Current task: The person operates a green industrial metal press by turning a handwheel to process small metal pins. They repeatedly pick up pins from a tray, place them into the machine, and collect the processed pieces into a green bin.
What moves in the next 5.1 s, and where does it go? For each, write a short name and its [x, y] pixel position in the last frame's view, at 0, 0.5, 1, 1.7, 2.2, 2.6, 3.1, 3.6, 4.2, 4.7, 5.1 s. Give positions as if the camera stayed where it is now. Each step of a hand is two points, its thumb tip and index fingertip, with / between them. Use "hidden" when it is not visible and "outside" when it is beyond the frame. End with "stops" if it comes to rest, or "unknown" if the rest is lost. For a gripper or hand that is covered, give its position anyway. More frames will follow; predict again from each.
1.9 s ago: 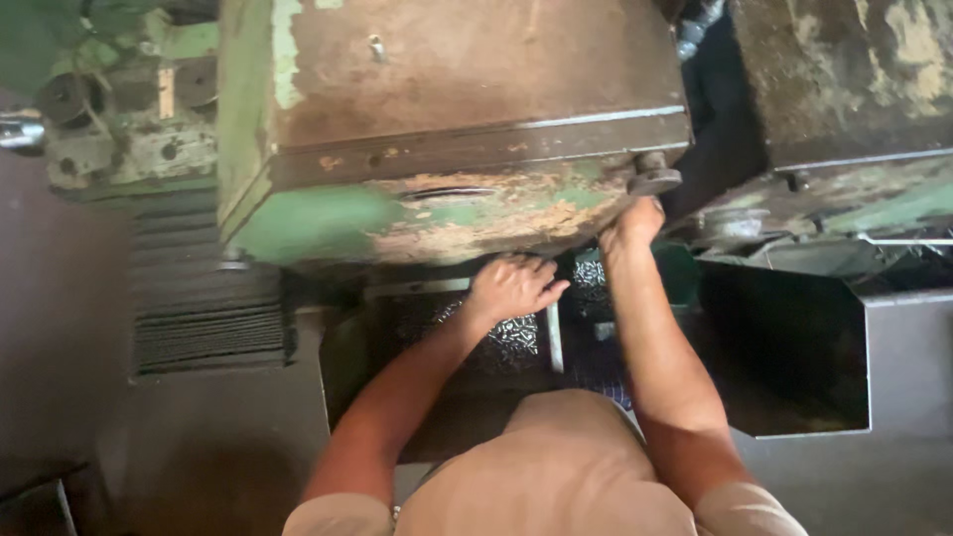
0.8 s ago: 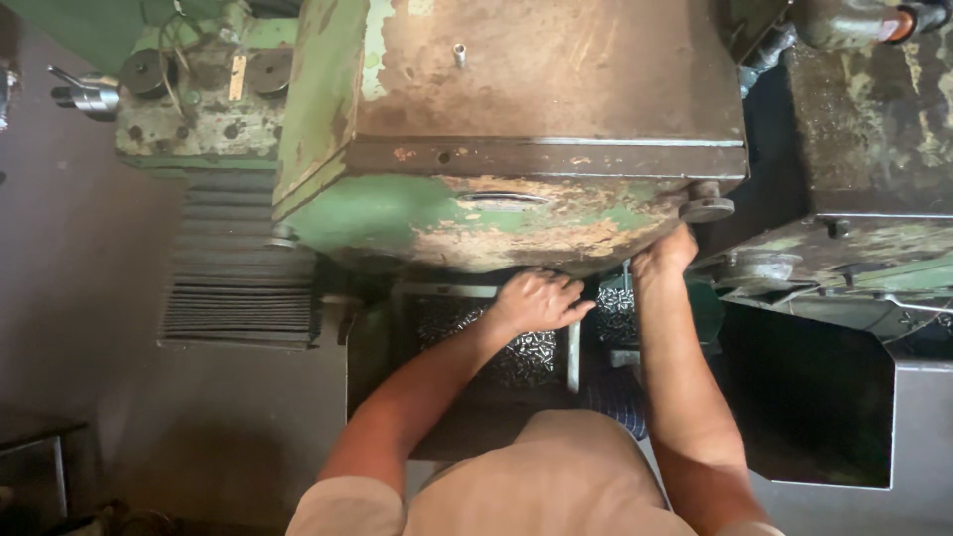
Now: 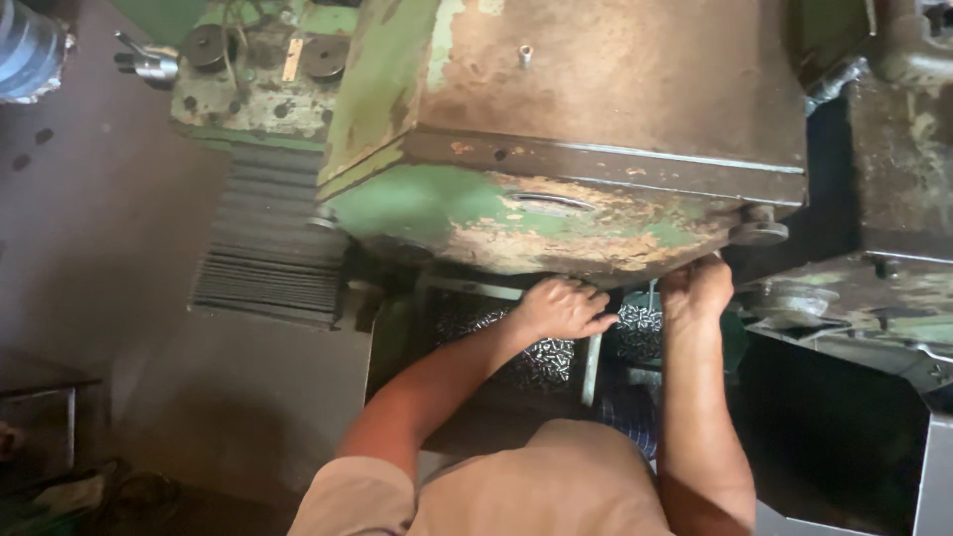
right hand: [706, 242]/[702, 227] [709, 241]/[696, 227] [720, 249]/[715, 233] [710, 244]/[709, 227] [710, 236]/[709, 226] [708, 225]/[704, 212] [705, 225]/[702, 219] [707, 252]/[713, 239] stops

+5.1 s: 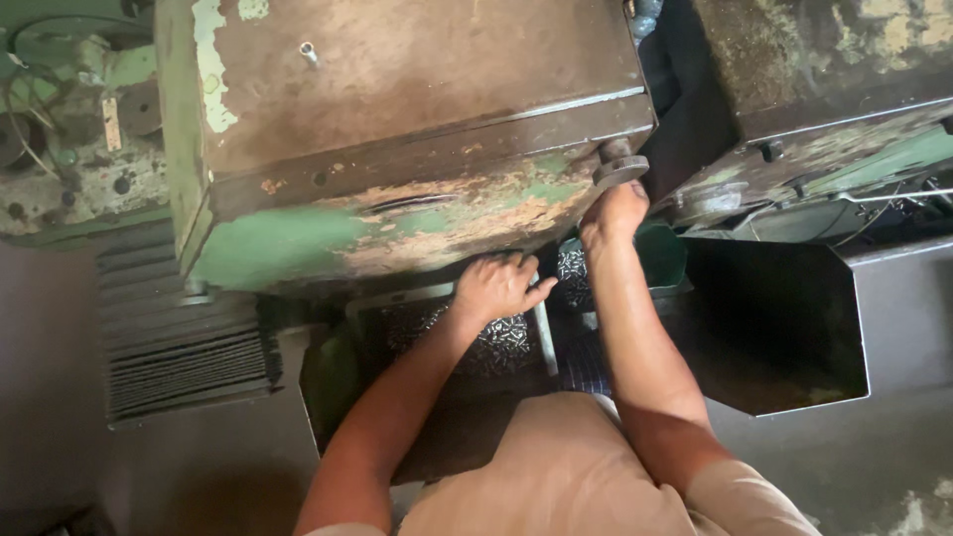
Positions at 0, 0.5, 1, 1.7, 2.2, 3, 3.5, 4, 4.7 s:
right hand: [615, 161]/[610, 157] [617, 159]/[609, 154] [617, 155]/[607, 151] [618, 148]/[606, 145] [605, 190]/[602, 161] [613, 182]/[611, 170] [624, 169]/[615, 155] [618, 155]/[606, 144] [620, 155]/[607, 148]

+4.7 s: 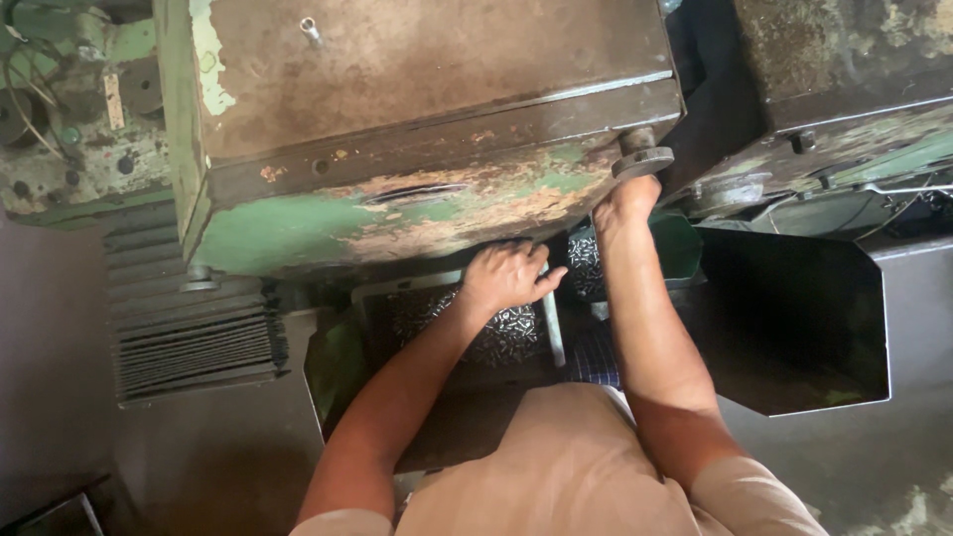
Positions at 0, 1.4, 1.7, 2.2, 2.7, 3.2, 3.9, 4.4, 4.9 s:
right hand: [638, 141]/[624, 134] [631, 170]/[628, 156] [633, 170]/[622, 159] [627, 164]/[627, 158] [640, 153]/[633, 145] [634, 145]/[624, 142] stops

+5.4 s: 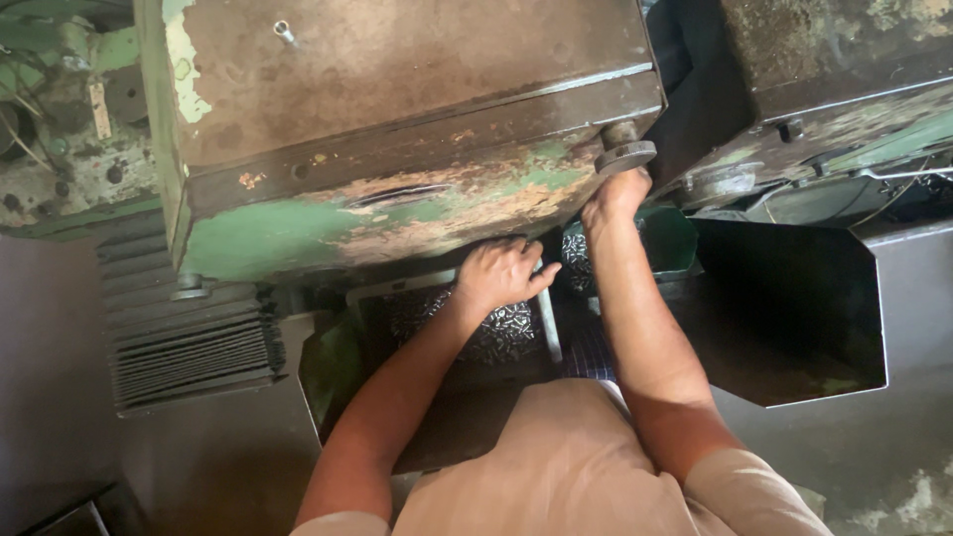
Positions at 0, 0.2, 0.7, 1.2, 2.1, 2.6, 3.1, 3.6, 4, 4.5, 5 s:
round metal ring gauge: hidden hidden hidden hidden hidden hidden outside [855, 239] [699, 264] [666, 272] [667, 276]
small metal pin: hidden hidden hidden hidden hidden hidden hidden [856, 252] [733, 268] [689, 280] [691, 281]
left hand: [555, 266]/[530, 252] [556, 266]/[532, 251] [555, 266]/[531, 252] [557, 264]/[532, 251] [564, 258]/[538, 246] outside outside [848, 256]/[858, 203] [692, 286]/[697, 235] [663, 295]/[664, 248] [664, 302]/[665, 253]
right hand: [624, 138]/[616, 134] [623, 138]/[615, 135] [621, 139]/[616, 136] [635, 162]/[631, 156] [735, 253]/[731, 250] [695, 298]/[687, 286] [684, 294]/[673, 281] [849, 267]/[864, 246] [745, 279]/[743, 260] [700, 290]/[701, 278] [704, 291]/[709, 277]

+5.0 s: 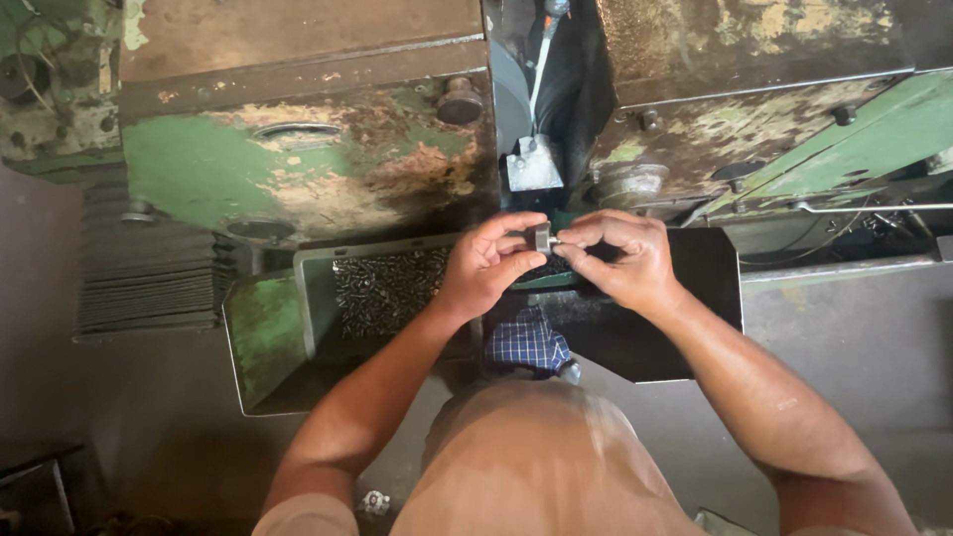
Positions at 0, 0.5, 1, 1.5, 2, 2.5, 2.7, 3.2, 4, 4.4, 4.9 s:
round metal ring gauge: [542, 240] [542, 244] [541, 245] [544, 245] [549, 249] [551, 251] [546, 250] [551, 253] [555, 256] [522, 239] [550, 254]
small metal pin: [554, 240] [554, 244] [552, 245] [555, 247] [561, 249] [561, 252] [556, 252] [561, 255] [565, 259] [535, 241] [562, 253]
left hand: [538, 261]/[542, 220] [539, 264]/[544, 226] [536, 264]/[543, 226] [537, 265]/[544, 227] [541, 270]/[548, 231] [542, 271]/[551, 235] [540, 269]/[548, 233] [543, 273]/[551, 236] [547, 277]/[555, 240] [527, 264]/[531, 223] [545, 277]/[548, 237]
right hand: [565, 251]/[568, 237] [565, 255]/[570, 241] [564, 251]/[563, 240] [566, 253]/[566, 242] [566, 256]/[569, 244] [563, 259]/[576, 237] [564, 256]/[580, 234] [566, 260]/[584, 225] [569, 267]/[590, 225] [577, 254]/[597, 221] [563, 261]/[577, 230]

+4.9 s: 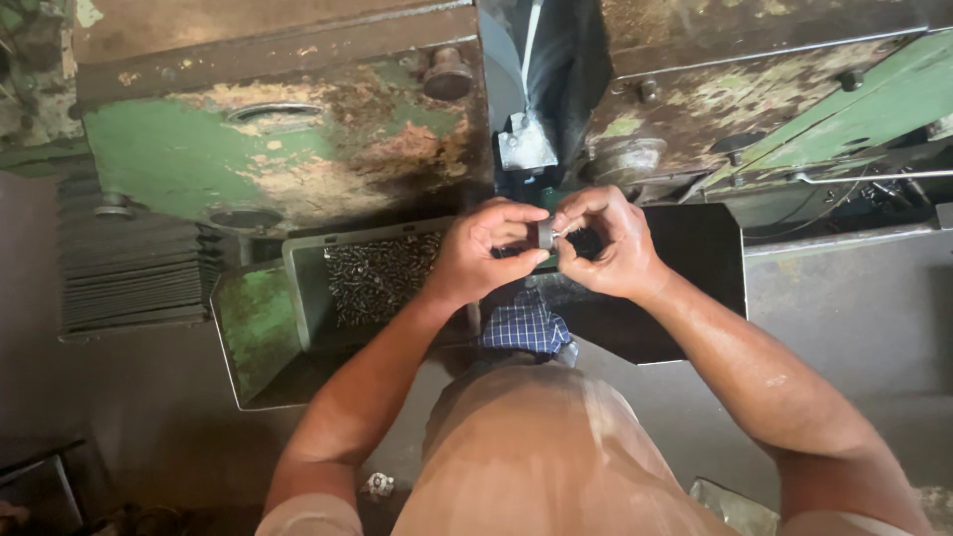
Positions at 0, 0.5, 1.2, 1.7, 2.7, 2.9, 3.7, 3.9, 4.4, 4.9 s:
round metal ring gauge: [545, 235] [554, 243] [525, 208] outside hidden hidden hidden hidden hidden hidden
left hand: [540, 260]/[542, 217] [546, 263]/[545, 223] [533, 220]/[532, 179] outside [443, 383]/[426, 353] [359, 375]/[341, 348] [296, 348]/[286, 329] [296, 345]/[285, 329] [283, 355]/[271, 352] [281, 372]/[269, 372]
right hand: [558, 242]/[572, 210] [567, 245]/[576, 227] [561, 234]/[560, 213] [554, 257]/[535, 225] [578, 309]/[541, 261] [602, 323]/[537, 270] [404, 293]/[391, 262] [410, 281]/[408, 255] [400, 290]/[393, 270] [371, 301]/[357, 300]

